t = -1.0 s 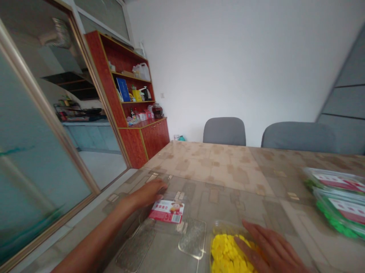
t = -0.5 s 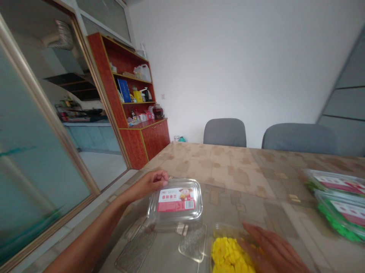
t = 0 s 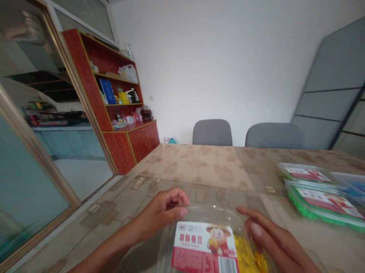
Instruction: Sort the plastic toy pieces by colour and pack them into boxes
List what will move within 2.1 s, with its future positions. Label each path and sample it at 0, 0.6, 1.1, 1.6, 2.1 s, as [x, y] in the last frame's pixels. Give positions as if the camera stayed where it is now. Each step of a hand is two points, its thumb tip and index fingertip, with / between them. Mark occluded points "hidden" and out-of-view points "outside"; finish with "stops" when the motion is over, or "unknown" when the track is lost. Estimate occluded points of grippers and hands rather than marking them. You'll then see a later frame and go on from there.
clear lid with red and white label (yellow pieces' box): [204, 244] [226, 253] [228, 252] [231, 253] [233, 256]
clear plastic box for yellow pieces: [240, 254] [227, 263] [228, 261] [231, 261] [233, 265]
bunch of yellow plastic flower pieces: [246, 256] [227, 262] [228, 260] [231, 260] [233, 264]
left hand: [188, 210]/[185, 209] [201, 220]/[202, 221] [205, 217]/[199, 223] [206, 218]/[200, 225] [206, 222]/[202, 224]
right hand: [252, 223]/[238, 211] [250, 227]/[243, 228] [248, 222]/[242, 233] [245, 217]/[249, 234] [242, 218]/[249, 235]

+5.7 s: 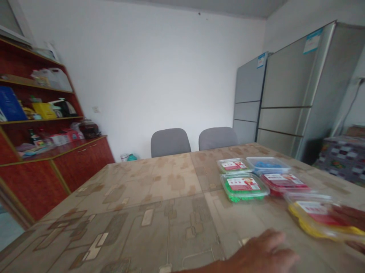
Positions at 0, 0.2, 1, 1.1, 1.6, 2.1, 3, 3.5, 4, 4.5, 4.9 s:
clear lid with red and white label (green pieces' box): [244, 184] [244, 184] [241, 185] [240, 187] [229, 202] [159, 248] outside outside outside outside outside
clear plastic box for green pieces: [244, 193] [244, 193] [241, 194] [240, 196] [230, 215] [160, 266] outside outside outside outside outside
bunch of green plastic flower pieces: [243, 194] [243, 194] [242, 197] [241, 198] [231, 218] outside outside outside outside outside outside
left hand: outside/[307, 265] [264, 247]/[262, 220] [224, 188]/[222, 176] [222, 190]/[221, 177] [208, 214]/[209, 191] [129, 264]/[140, 226] outside/[82, 264] outside/[63, 272] outside/[62, 264] outside/[58, 266] outside/[71, 267]

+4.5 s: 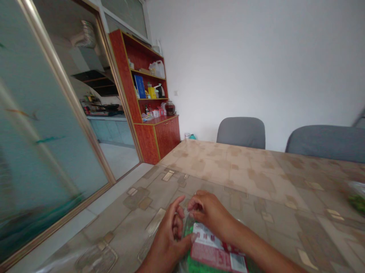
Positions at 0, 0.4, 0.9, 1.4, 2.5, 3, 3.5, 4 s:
clear lid with red and white label (green pieces' box): [216, 248] [216, 251] [219, 248] [218, 254] [223, 253] [219, 257] [216, 253] [218, 247]
clear plastic box for green pieces: [213, 259] [212, 262] [215, 259] [214, 263] [220, 261] [219, 265] [218, 263] [222, 260]
bunch of green plastic flower pieces: [202, 265] [199, 266] [201, 263] [199, 266] [203, 261] [210, 261] [212, 259] [219, 265]
left hand: [194, 231]/[182, 199] [198, 233]/[193, 206] [197, 231]/[189, 221] [197, 233]/[190, 225] [194, 217]/[195, 218] [205, 237]/[209, 212] [207, 216]/[206, 220] [202, 208]/[199, 214]
right hand: [193, 214]/[188, 213] [189, 211]/[191, 216] [195, 214]/[192, 216] [189, 214]/[194, 217] [207, 217]/[200, 217] [226, 232]/[225, 239] [223, 226]/[223, 236] [221, 214]/[224, 217]

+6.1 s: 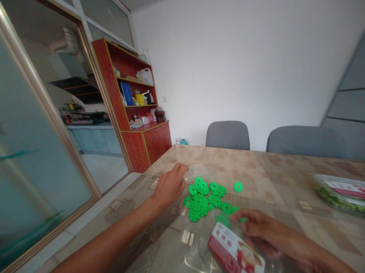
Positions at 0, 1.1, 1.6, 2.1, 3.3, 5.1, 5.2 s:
clear lid with red and white label (green pieces' box): [235, 251] [199, 247] [205, 251] [147, 245] [115, 238] stops
clear plastic box for green pieces: [195, 179] hidden [177, 165] stops
right hand: [236, 229]/[230, 228] [215, 182]/[215, 177] [210, 206]/[205, 189] [198, 218]/[191, 201] [211, 191]/[210, 182] unknown

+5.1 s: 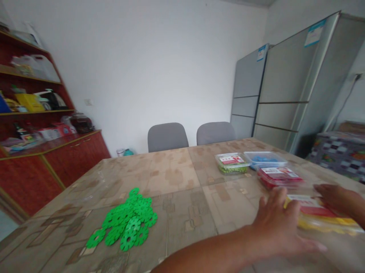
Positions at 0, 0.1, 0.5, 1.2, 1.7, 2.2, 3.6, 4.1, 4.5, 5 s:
clear lid with red and white label (yellow pieces' box): [311, 205] [307, 205] [251, 206] outside outside outside outside outside outside [101, 247]
clear plastic box for yellow pieces: [314, 219] [311, 219] [254, 218] outside outside outside outside outside outside outside
bunch of yellow plastic flower pieces: [317, 223] [312, 222] [255, 220] outside outside outside outside outside outside outside
left hand: [337, 257]/[303, 201] [332, 262]/[294, 198] [253, 249]/[245, 189] outside/[143, 261] outside/[132, 255] outside/[122, 265] outside [89, 267]/outside [83, 255]/outside [54, 245]/outside

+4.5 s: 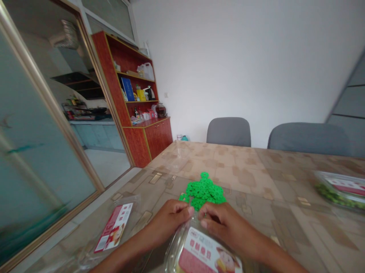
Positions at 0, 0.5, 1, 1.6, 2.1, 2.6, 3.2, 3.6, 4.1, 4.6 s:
clear lid with red and white label (yellow pieces' box): [206, 254] [245, 222] [166, 199] [139, 222] stops
clear plastic box for yellow pieces: [202, 260] [208, 253] [210, 252] [210, 252] [199, 242] [184, 169] [189, 160] [188, 152] [200, 153] [202, 154]
bunch of green plastic flower pieces: [204, 193] [204, 193] [204, 193] [204, 197] [202, 197] [210, 214] stops
bunch of yellow plastic flower pieces: [197, 262] [206, 256] [206, 254] [206, 254] [197, 245] [183, 170] [191, 197] [189, 195] [185, 200] [186, 198]
left hand: [195, 209]/[187, 225] [183, 193]/[192, 229] [168, 178]/[162, 164] [153, 204]/[159, 194] [185, 225]/[192, 227] [167, 172]/[176, 159] [172, 165]/[180, 153] [176, 154]/[176, 145] [197, 154]/[193, 152] [180, 160]/[178, 162]
right hand: [202, 220]/[204, 228] [236, 193]/[230, 195] [211, 203]/[209, 213] [210, 199]/[213, 184] [211, 179]/[207, 176] [220, 187]/[218, 181] [207, 176]/[207, 171] [198, 176]/[195, 176] [192, 181]/[189, 180] [192, 172]/[193, 169]

